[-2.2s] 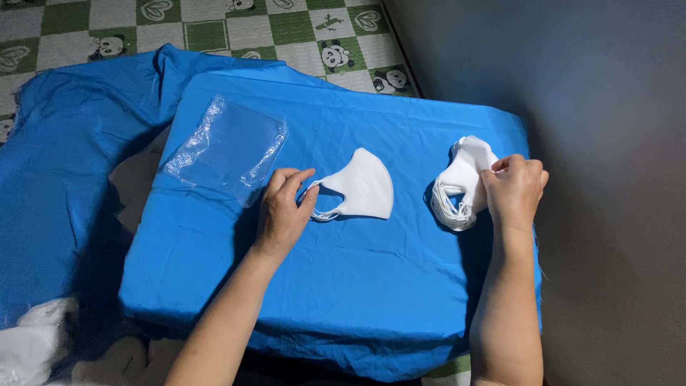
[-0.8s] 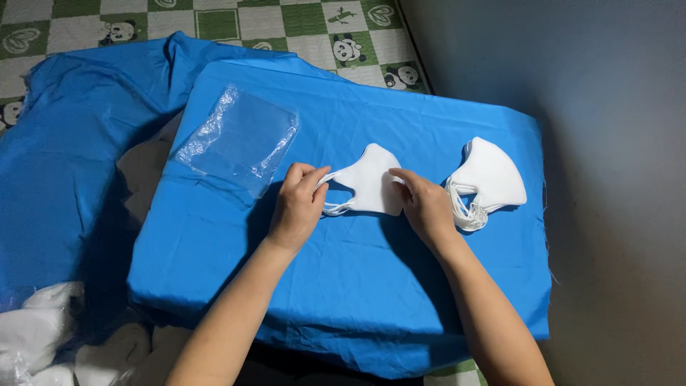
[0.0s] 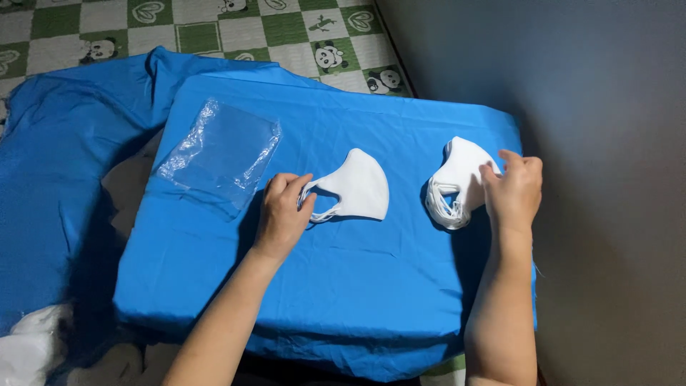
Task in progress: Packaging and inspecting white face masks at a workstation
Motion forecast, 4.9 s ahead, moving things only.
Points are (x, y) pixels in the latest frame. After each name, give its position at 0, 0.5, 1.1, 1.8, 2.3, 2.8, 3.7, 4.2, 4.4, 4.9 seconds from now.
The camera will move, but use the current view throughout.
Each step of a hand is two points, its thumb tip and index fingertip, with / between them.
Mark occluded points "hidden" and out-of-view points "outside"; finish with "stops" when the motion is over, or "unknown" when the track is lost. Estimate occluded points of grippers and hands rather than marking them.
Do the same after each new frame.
white face mask: (467, 170) (465, 170) (448, 161) (359, 174) (354, 183) (353, 184) (353, 184) (353, 184) (353, 184) hidden
white face mask: hidden hidden hidden (472, 173) (472, 173) (472, 173) (465, 171) (434, 169) (392, 188) (364, 181)
left hand: (313, 195)/(310, 176) (312, 191)/(309, 174) (320, 192)/(315, 172) (314, 188)/(304, 155) (312, 190)/(315, 172) (313, 197)/(313, 177) (317, 192)/(312, 175) (331, 198)/(320, 171) (342, 221)/(330, 165) (314, 190)/(316, 163)
right hand: (482, 168)/(499, 156) (481, 175)/(496, 169) (468, 163)/(478, 158) (394, 186)/(386, 170) (384, 189)/(379, 176) (393, 185)/(389, 170) (485, 172)/(496, 169) (454, 165)/(470, 149) (414, 180)/(431, 147) (397, 184)/(394, 168)

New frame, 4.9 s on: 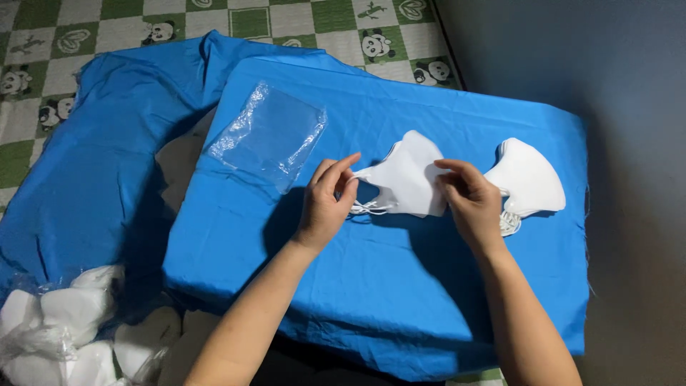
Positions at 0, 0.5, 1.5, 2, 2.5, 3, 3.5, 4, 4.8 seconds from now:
white face mask: (407, 175) (398, 179) (395, 182) (395, 182) (395, 182) hidden hidden hidden hidden
white face mask: (527, 177) (527, 177) (527, 177) (523, 174) (435, 181) (411, 179) (405, 184) (406, 184) (422, 184)
left hand: (353, 180)/(358, 153) (348, 182)/(354, 164) (354, 185)/(351, 163) (356, 186)/(351, 167) (378, 203)/(369, 153) (352, 180)/(354, 155) (365, 189)/(356, 161) (343, 188)/(352, 170) (356, 184)/(349, 164)
right hand: (440, 181)/(439, 163) (427, 181)/(422, 171) (520, 182)/(535, 180) (518, 180)/(534, 181) (435, 169)/(451, 164) (421, 171)/(423, 166) (421, 176)/(418, 162) (417, 177)/(414, 166) (524, 179)/(554, 159)

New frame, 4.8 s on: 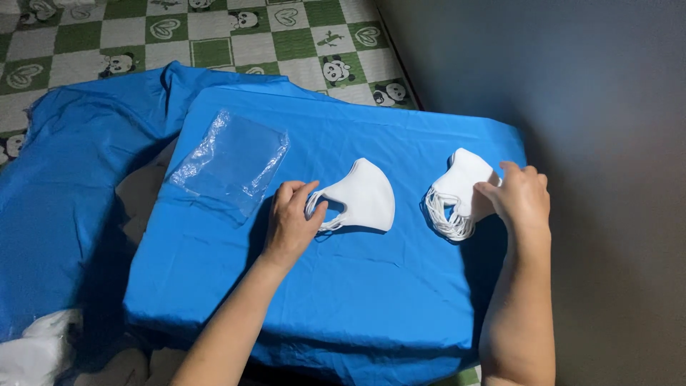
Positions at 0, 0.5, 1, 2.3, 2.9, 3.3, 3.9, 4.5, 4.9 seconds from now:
white face mask: (468, 182) (459, 172) (458, 170) (381, 193) (364, 182) (360, 194) stops
left hand: (325, 202)/(316, 182) (323, 202)/(316, 182) (322, 200)/(315, 181) (345, 228)/(335, 173) (314, 194)/(313, 171) (316, 199)/(320, 179) (320, 207)/(320, 189) (326, 204)/(320, 190) (325, 200)/(317, 184)
right hand: (479, 186)/(502, 167) (468, 173)/(488, 149) (468, 174)/(491, 157) (407, 174)/(405, 171) (393, 184)/(396, 159) (388, 200)/(378, 180) (411, 190)/(409, 162) (474, 178)/(493, 162) (475, 177)/(493, 164)

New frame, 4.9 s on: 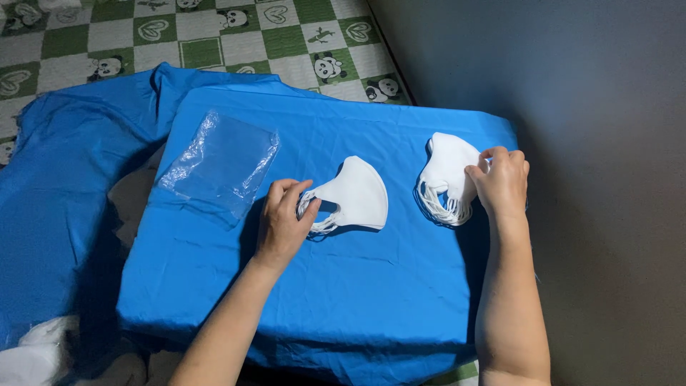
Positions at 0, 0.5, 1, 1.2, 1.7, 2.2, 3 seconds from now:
white face mask: (451, 165) (450, 164) (387, 167) (349, 186) (352, 190) (354, 195) (355, 195)
left hand: (318, 199)/(310, 183) (317, 198)/(310, 180) (336, 226)/(325, 176) (335, 217)/(321, 173) (312, 197)/(315, 179) (318, 206)/(313, 182) (314, 197)/(305, 177)
right hand: (469, 170)/(486, 157) (471, 169)/(480, 164) (417, 185)/(414, 158) (387, 195)/(377, 177) (385, 190)/(378, 177) (387, 198)/(379, 179) (472, 167)/(481, 160)

